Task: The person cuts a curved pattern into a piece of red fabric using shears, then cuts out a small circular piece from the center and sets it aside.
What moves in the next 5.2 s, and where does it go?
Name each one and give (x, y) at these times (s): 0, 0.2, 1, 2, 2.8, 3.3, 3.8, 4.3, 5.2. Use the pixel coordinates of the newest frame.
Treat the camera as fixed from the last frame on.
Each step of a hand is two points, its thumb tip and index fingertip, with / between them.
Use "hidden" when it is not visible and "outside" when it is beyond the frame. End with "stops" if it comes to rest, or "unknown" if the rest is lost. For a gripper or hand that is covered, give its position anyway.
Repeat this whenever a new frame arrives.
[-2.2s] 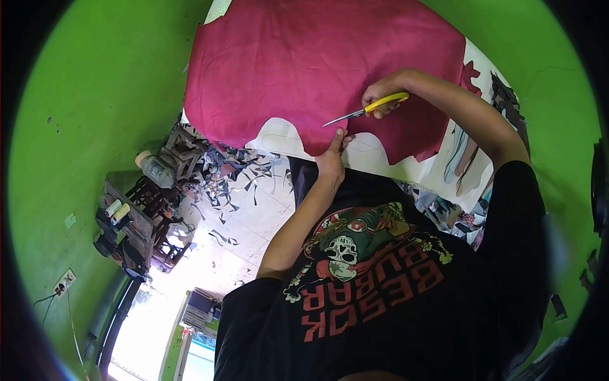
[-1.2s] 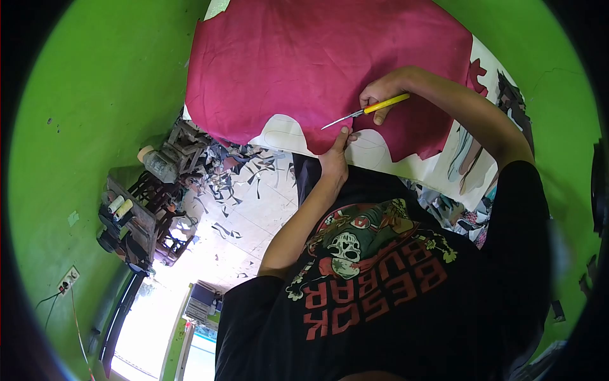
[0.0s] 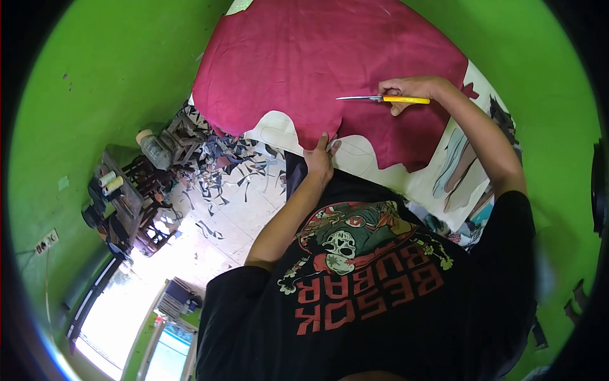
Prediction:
yellow-handled shears: (383, 98) (380, 104) (371, 102) (374, 174) (338, 210) (338, 207) (367, 188) (384, 128) (372, 106)
left hand: (326, 131)/(317, 127) (325, 135)/(314, 131) (323, 149)/(320, 143) (297, 125)/(296, 126) (304, 136)/(303, 139) (323, 147)/(326, 147) (318, 147)/(321, 149) (318, 147)/(319, 140) (332, 140)/(329, 138)
right hand: (391, 119)/(387, 104) (390, 120)/(378, 100) (371, 121)/(365, 104) (374, 185)/(371, 181) (332, 216)/(330, 209) (333, 211)/(330, 204) (354, 199)/(365, 188) (382, 140)/(382, 127) (381, 114)/(376, 109)

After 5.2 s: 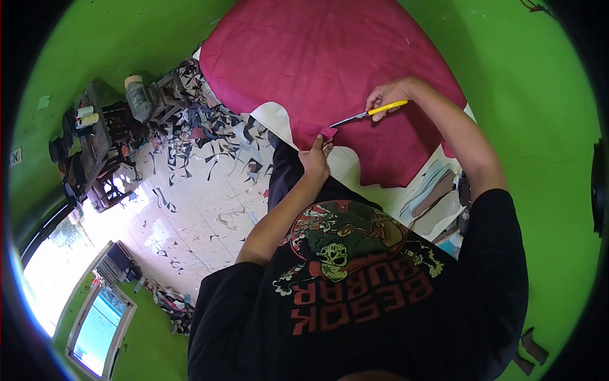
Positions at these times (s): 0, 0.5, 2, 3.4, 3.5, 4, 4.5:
yellow-handled shears: (370, 112) (359, 115) (349, 116) (347, 119) (346, 119) stops
left hand: (321, 134)/(317, 132) (321, 136)/(310, 130) (326, 138)/(300, 128) (329, 139)/(306, 128) (325, 142)/(302, 133) (317, 145)/(299, 138) (316, 147)/(298, 138)
right hand: (376, 122)/(372, 117) (363, 123)/(362, 121) (354, 124)/(353, 120) (356, 128)/(351, 125) stops

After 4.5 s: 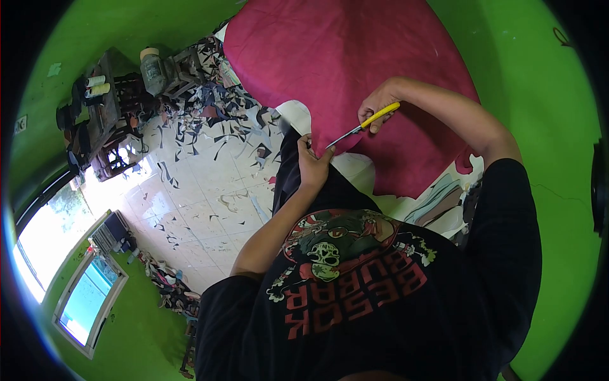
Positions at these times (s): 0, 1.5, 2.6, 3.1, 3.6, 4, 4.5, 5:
yellow-handled shears: (364, 125) (363, 128) (361, 130) (360, 133) (363, 134) (362, 135) (360, 140) (361, 147)
large red fabric sheet: (350, 77) (365, 76) (358, 79) (359, 80) stops
right hand: (375, 136)/(369, 130) (372, 140)/(369, 135) (366, 139)/(367, 142) (367, 145)/(367, 143) (369, 147)/(369, 144) (370, 148)/(371, 142) (366, 154)/(373, 150) (363, 145)/(363, 160)

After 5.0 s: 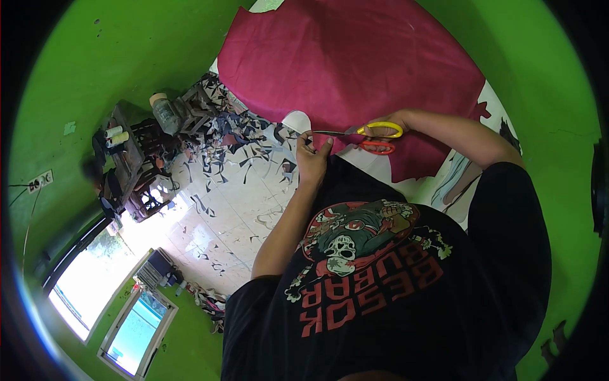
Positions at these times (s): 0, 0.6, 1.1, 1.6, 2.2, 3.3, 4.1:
yellow-handled shears: (362, 134) (359, 139) (359, 140) (357, 143) (354, 147) (351, 150) (348, 152)
left hand: (330, 139)/(315, 132) (330, 142)/(312, 126) (332, 144)/(309, 122) (333, 144)/(307, 122) (331, 143)/(314, 133) (326, 140)/(329, 142) (318, 127)/(318, 130)
right hand: (361, 132)/(368, 146) (364, 139)/(356, 152) (367, 142)/(355, 152) unknown

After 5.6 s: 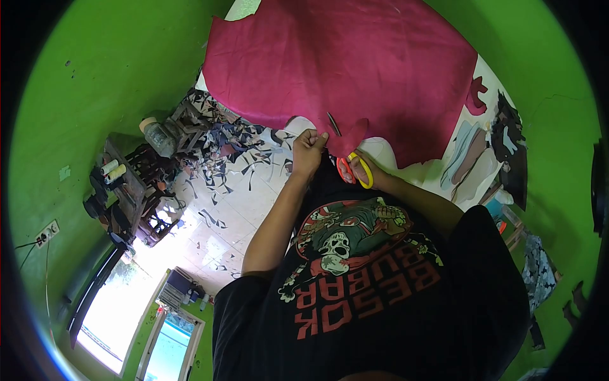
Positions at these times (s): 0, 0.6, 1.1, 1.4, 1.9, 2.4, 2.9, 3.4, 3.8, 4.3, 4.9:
yellow-handled shears: (348, 158) (344, 159) (343, 157) (348, 153) (351, 148) (353, 145) (353, 142) (357, 135) (359, 132) (356, 124) (352, 124)
left hand: (327, 133)/(325, 138) (327, 132)/(325, 137) (325, 133)/(324, 138) (326, 133)/(324, 137) (319, 123)/(319, 129) (320, 125)/(319, 130) (318, 125)/(318, 131) (319, 126)/(318, 132) (319, 126)/(319, 130) stops
right hand: (354, 151)/(347, 167) (349, 153)/(339, 165) (339, 155)/(340, 162) (342, 156)/(345, 157) (347, 139)/(346, 152) (352, 154)/(350, 149) (348, 134)/(350, 150) (353, 131)/(356, 144) (357, 154)/(353, 145) (355, 131)/(362, 133) (356, 134)/(351, 124)

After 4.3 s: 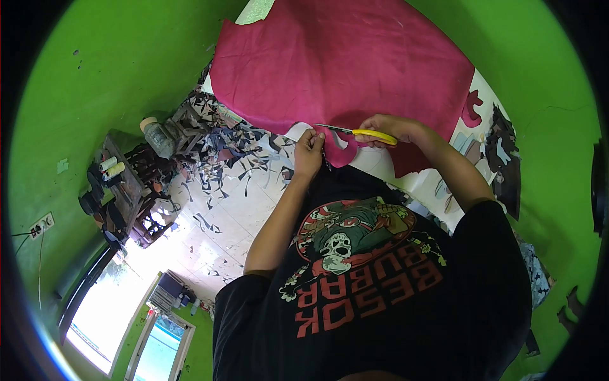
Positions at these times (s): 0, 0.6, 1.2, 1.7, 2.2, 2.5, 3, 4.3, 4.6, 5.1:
yellow-handled shears: (358, 132) (354, 133) (355, 133) (352, 131) (348, 129) (346, 126) (347, 133) (343, 117) (339, 117) (337, 117)
right hand: (358, 139)/(363, 141) (358, 142)/(353, 133) (366, 140)/(349, 134) (362, 135)/(347, 134) (355, 136)/(345, 131) (352, 131)/(345, 130) (360, 133)/(340, 140) (348, 124)/(345, 121) (348, 123)/(343, 119) (348, 123)/(340, 119)

